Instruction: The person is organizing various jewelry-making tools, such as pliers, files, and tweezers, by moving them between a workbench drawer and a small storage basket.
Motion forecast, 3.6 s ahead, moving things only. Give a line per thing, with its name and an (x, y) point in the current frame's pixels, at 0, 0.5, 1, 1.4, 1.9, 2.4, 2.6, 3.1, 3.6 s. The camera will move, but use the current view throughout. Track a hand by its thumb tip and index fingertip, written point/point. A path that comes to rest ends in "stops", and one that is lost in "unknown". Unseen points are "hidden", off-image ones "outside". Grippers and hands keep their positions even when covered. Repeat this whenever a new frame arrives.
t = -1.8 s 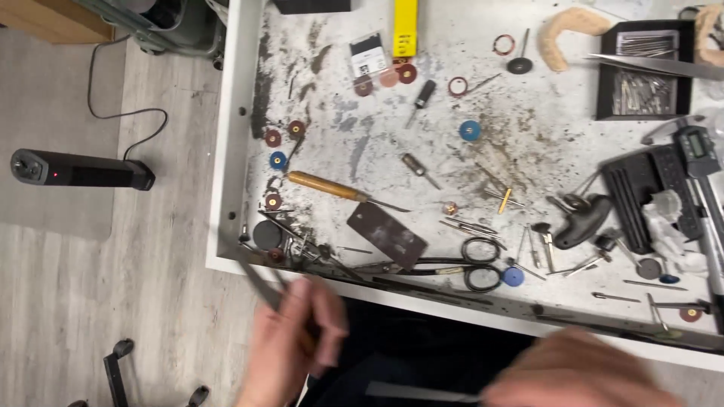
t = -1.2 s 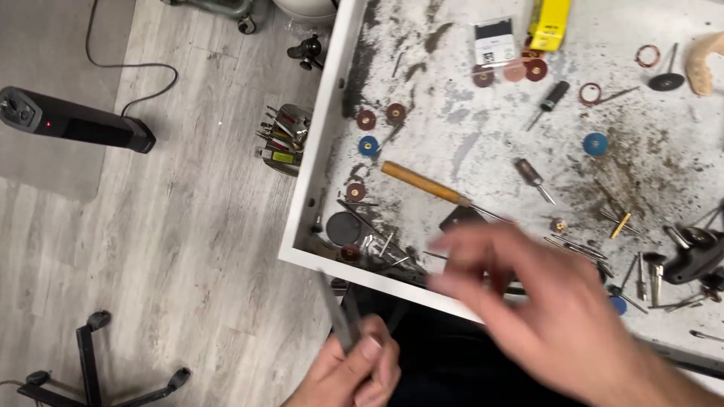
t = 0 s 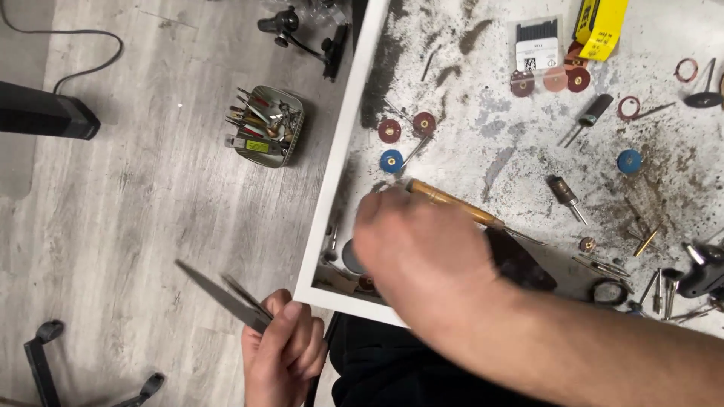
bundle of metal files: (249, 313) (180, 272) (210, 245) (212, 259) (220, 356) (615, 313) (597, 307) (480, 271) (462, 256)
long thin needle file: hidden hidden (680, 325) outside (681, 278) hidden hidden hidden hidden
flat needle file: hidden hidden hidden hidden (548, 316) (539, 313) (535, 312) (526, 310) (530, 294)
wooden-handled scraper: (469, 210) (447, 204) (479, 161) stops
white drawer with stained white bottom: (543, 158) (543, 158) (521, 204) (522, 203) (599, 177) stops
left hand: (297, 306)/(278, 338) (233, 268)/(232, 285) (231, 232)/(228, 274) (233, 245)/(231, 291) (254, 342)/(252, 400) (597, 286)/outside (634, 273)/(661, 298) (503, 257)/(525, 302) (478, 242)/(496, 268)
right hand: (401, 222)/(396, 222) (426, 208)/(454, 213) outside outside/(679, 357) outside outside/(702, 390) (578, 396)/(631, 366) (567, 333)/(579, 322) (613, 316)/(579, 308)

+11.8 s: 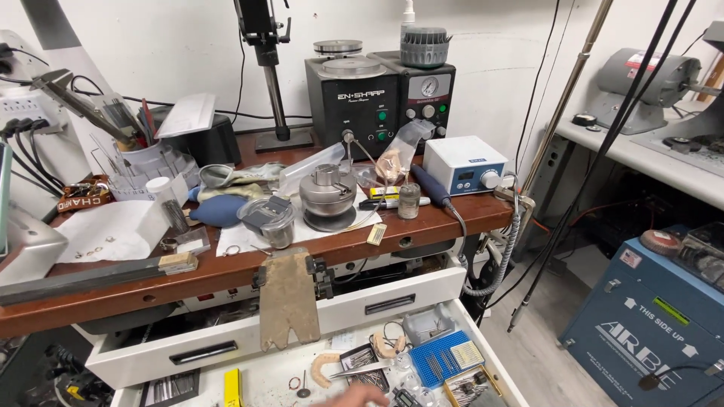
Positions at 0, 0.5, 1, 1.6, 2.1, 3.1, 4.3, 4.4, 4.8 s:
bundle of metal files: hidden hidden outside outside outside outside (359, 398) (359, 402) (347, 401)

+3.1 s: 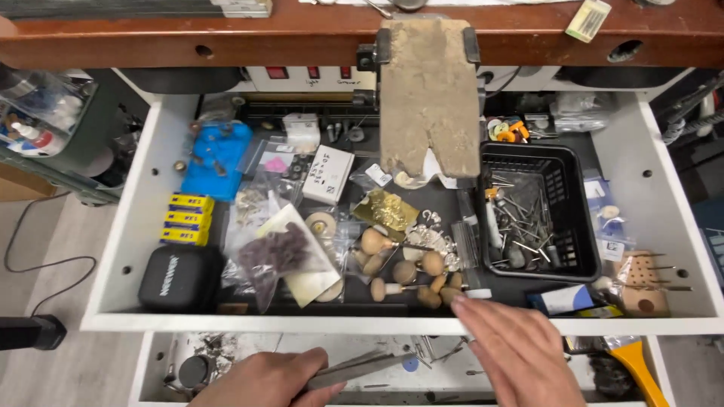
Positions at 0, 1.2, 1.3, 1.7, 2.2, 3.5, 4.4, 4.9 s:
bundle of metal files: (345, 370) (464, 241) (460, 243) (444, 238) (445, 236) (361, 357) (304, 320) (300, 295)
black plastic basket: (535, 211) (535, 211) (535, 211) (535, 211) (535, 211) (525, 236) (550, 226) (550, 226)
bunch of wooden-knob gravers: (409, 271) (409, 271) (409, 271) (409, 271) (409, 271) (409, 271) (409, 271) (397, 302)
left hand: (337, 389)/(311, 385) (411, 247)/(437, 240) (406, 247)/(433, 241) (440, 250)/(424, 229) (442, 247)/(422, 250) (357, 387)/(322, 338) (303, 341)/(288, 325) (312, 315)/(291, 308)
right hand: (468, 351)/(459, 306) (368, 367)/(355, 337) (360, 364)/(348, 335) (348, 358)/(331, 330) (350, 357)/(334, 329) (502, 342)/(540, 321) outside/(391, 322) (447, 369)/(387, 303)

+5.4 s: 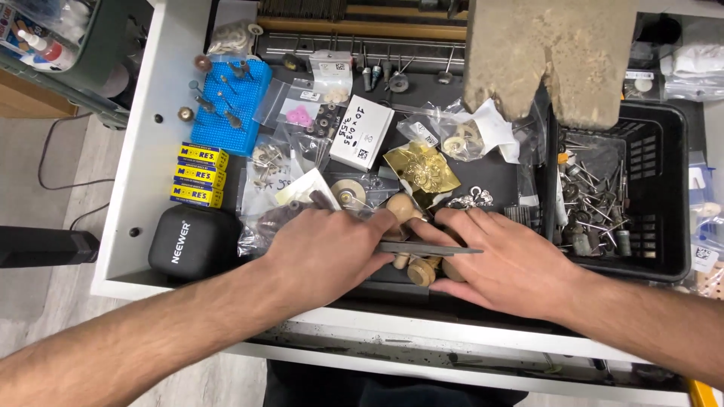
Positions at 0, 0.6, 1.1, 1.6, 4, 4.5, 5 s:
bundle of metal files: (402, 246) (397, 235) (399, 236) (391, 246) (432, 250) stops
bunch of wooden-knob gravers: (419, 243) (414, 245) (419, 249) (520, 275) (636, 247) (654, 272) (663, 282)
left hand: (388, 262)/(383, 222) (388, 254)/(375, 224) (389, 246)/(369, 229) (369, 252)/(383, 225) (310, 217)/(319, 222) unknown
right hand: (435, 288)/(417, 220) (435, 281)/(420, 241) (444, 281)/(413, 247) (537, 317)/(492, 275) (620, 268)/(621, 223) (673, 306)/(656, 235) (608, 281)/(657, 249)

